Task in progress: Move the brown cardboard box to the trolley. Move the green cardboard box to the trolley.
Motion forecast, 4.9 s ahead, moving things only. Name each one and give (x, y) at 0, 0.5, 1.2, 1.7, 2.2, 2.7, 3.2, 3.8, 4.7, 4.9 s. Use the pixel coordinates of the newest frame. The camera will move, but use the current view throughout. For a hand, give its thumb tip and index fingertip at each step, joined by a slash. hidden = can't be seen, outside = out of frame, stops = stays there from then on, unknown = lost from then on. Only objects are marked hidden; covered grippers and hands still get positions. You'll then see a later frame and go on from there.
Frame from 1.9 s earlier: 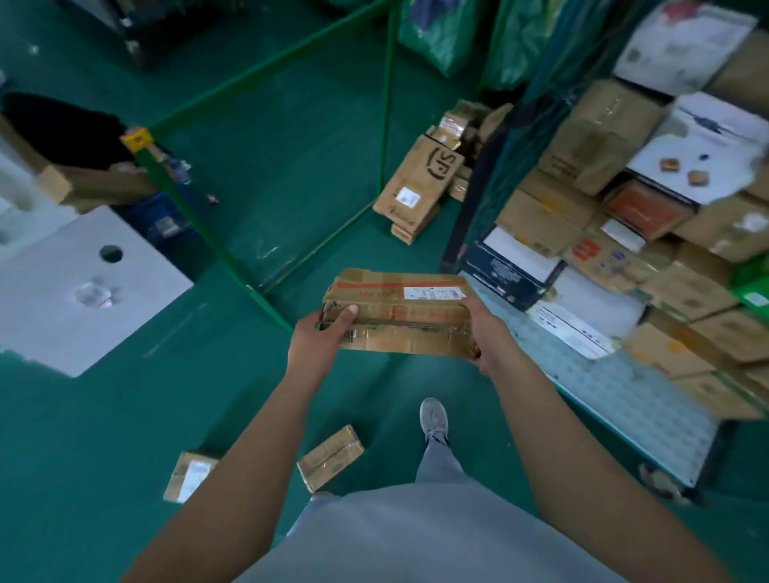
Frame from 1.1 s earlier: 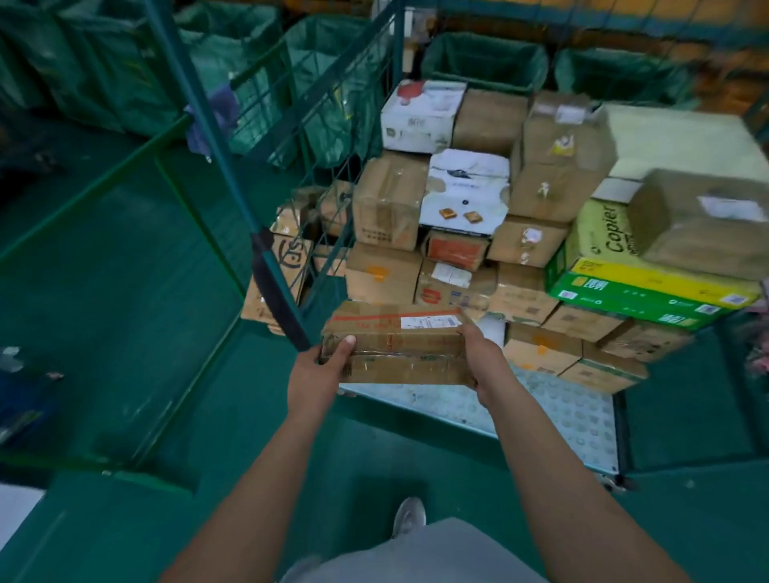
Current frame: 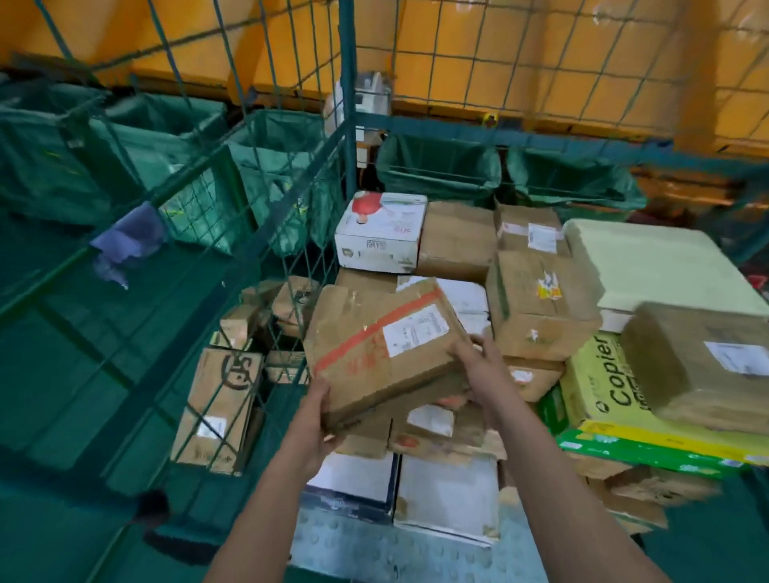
brown cardboard box with red stripe: (387, 355) (340, 287) (354, 285) (352, 277) (352, 277) (357, 287) (357, 287) hidden hidden hidden
left hand: (330, 376)/(340, 386) (366, 335)/(363, 332) (367, 318)/(375, 326) (354, 296)/(364, 318) (359, 309)/(371, 322) (359, 376)/(372, 382) outside outside unknown
right hand: (455, 340)/(463, 335) (365, 285)/(375, 273) (388, 301)/(391, 301) (383, 299)/(390, 279) (377, 315)/(383, 304) (378, 379)/(378, 378) outside outside unknown

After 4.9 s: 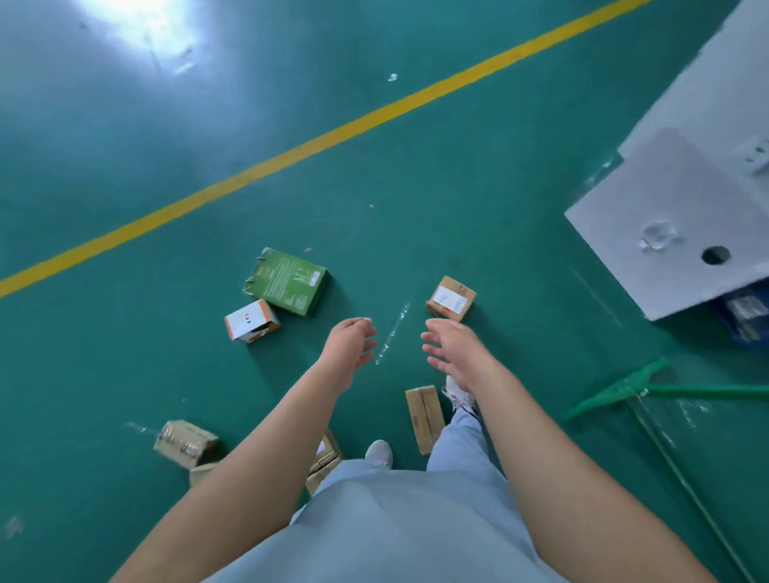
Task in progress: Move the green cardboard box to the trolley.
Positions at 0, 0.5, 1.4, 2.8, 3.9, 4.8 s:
green cardboard box: (288, 281) (288, 281) (288, 281) (272, 277) (138, 462) outside
left hand: (370, 323)/(373, 325) (330, 287)/(334, 288) (214, 263)/(216, 260) (251, 290)/(254, 302) (134, 497)/(162, 491) outside
right hand: (429, 325)/(426, 327) (383, 248)/(381, 254) (262, 231)/(266, 238) (280, 256)/(292, 261) (98, 408)/(128, 397) outside

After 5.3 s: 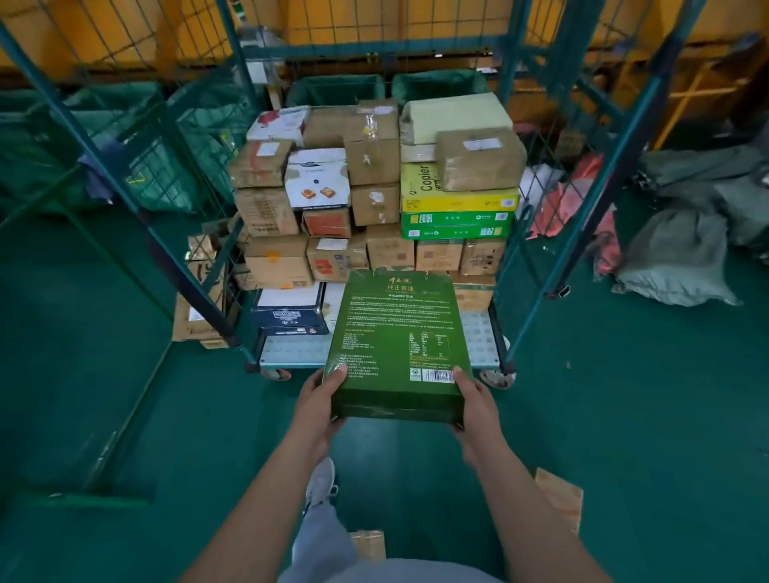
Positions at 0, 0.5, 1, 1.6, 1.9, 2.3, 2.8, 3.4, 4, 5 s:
green cardboard box: (399, 344) (338, 270) (313, 214) (308, 158) (310, 109) (318, 119) (317, 126) (325, 121) (335, 122) (284, 113)
left hand: (347, 370)/(340, 369) (298, 294)/(295, 300) (275, 230)/(276, 237) (272, 171)/(271, 181) (276, 128)/(274, 136) (286, 128)/(283, 136) (286, 136)/(287, 145) (297, 131)/(299, 136) (304, 128)/(304, 138) (249, 116)/(254, 126)
right hand: (452, 371)/(457, 378) (379, 283)/(388, 295) (343, 223)/(354, 234) (335, 158)/(347, 174) (339, 117)/(353, 125) (344, 120)/(355, 132) (363, 140)/(365, 160) (375, 133)/(373, 152) (370, 127)/(363, 139) (299, 106)/(305, 121)

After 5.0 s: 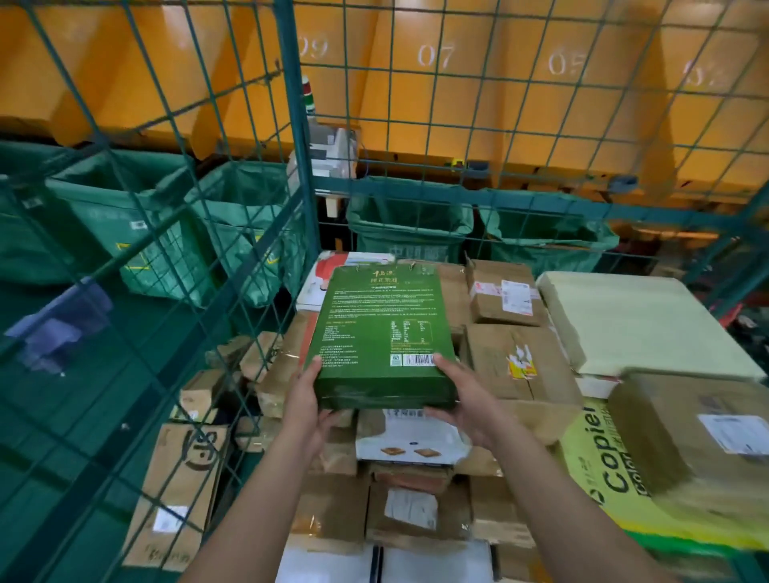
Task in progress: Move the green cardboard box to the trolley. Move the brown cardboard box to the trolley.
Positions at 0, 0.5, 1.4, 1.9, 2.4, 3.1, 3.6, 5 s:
green cardboard box: (383, 334) (341, 281) (341, 276) stops
left hand: (323, 361)/(327, 367) (319, 314)/(299, 289) (313, 316)/(302, 290) (315, 374)/(310, 355) outside unknown
right hand: (430, 360)/(428, 372) (356, 309)/(376, 302) (358, 297)/(386, 314) (355, 347)/(349, 362) outside unknown

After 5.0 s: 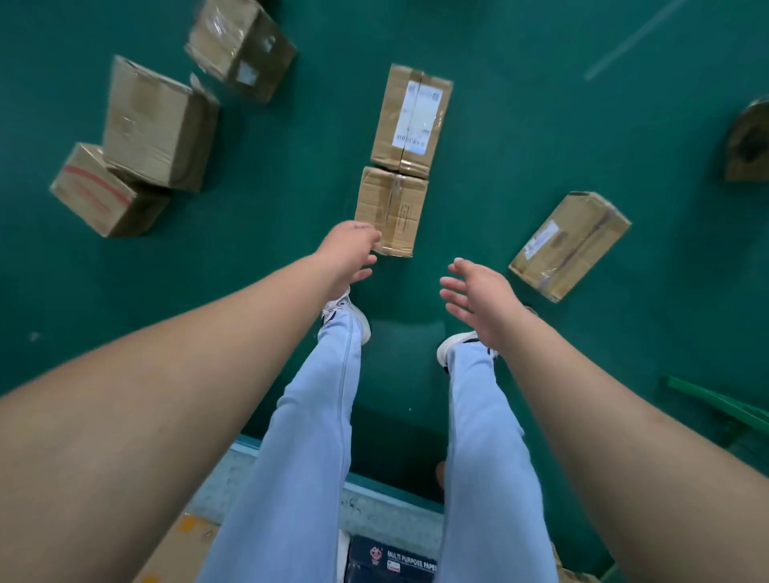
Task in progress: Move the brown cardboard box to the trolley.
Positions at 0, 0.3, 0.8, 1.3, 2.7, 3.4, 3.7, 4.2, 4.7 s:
small taped brown cardboard box: (390, 212) (390, 212) (394, 241) (293, 214) outside outside outside outside outside
left hand: (374, 234)/(380, 233) (361, 229)/(344, 219) (366, 224)/(354, 227) (138, 165)/(174, 210) unknown
right hand: (456, 264)/(448, 272) (413, 242)/(410, 249) (403, 237)/(417, 247) (182, 137)/(268, 202) unknown

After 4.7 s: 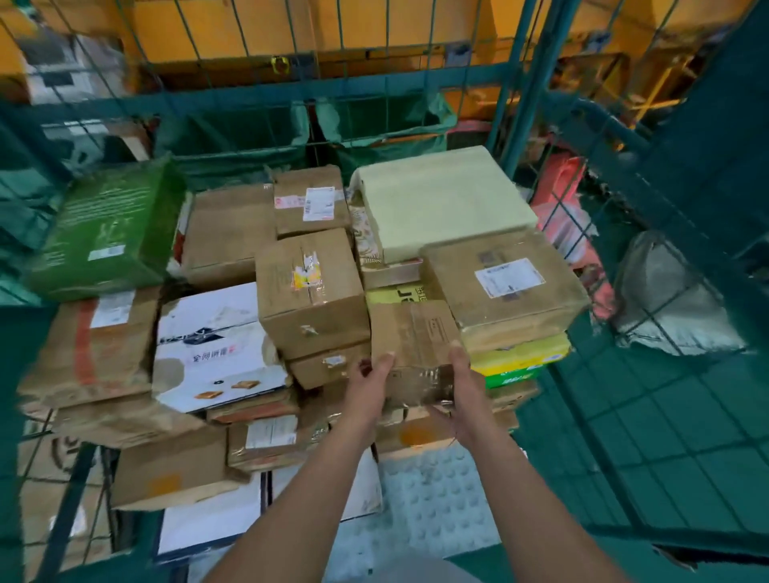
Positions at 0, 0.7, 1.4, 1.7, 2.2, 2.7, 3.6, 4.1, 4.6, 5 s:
small taped brown cardboard box: (416, 350) (407, 307) (400, 308) (400, 308) (400, 308) hidden hidden hidden hidden hidden
left hand: (389, 353)/(377, 359) (388, 327)/(377, 335) (385, 367)/(368, 355) (362, 441)/(364, 426) outside outside outside outside outside outside
right hand: (455, 339)/(445, 366) (437, 327)/(434, 337) (421, 353)/(419, 354) (413, 460)/(413, 446) outside outside outside outside outside outside

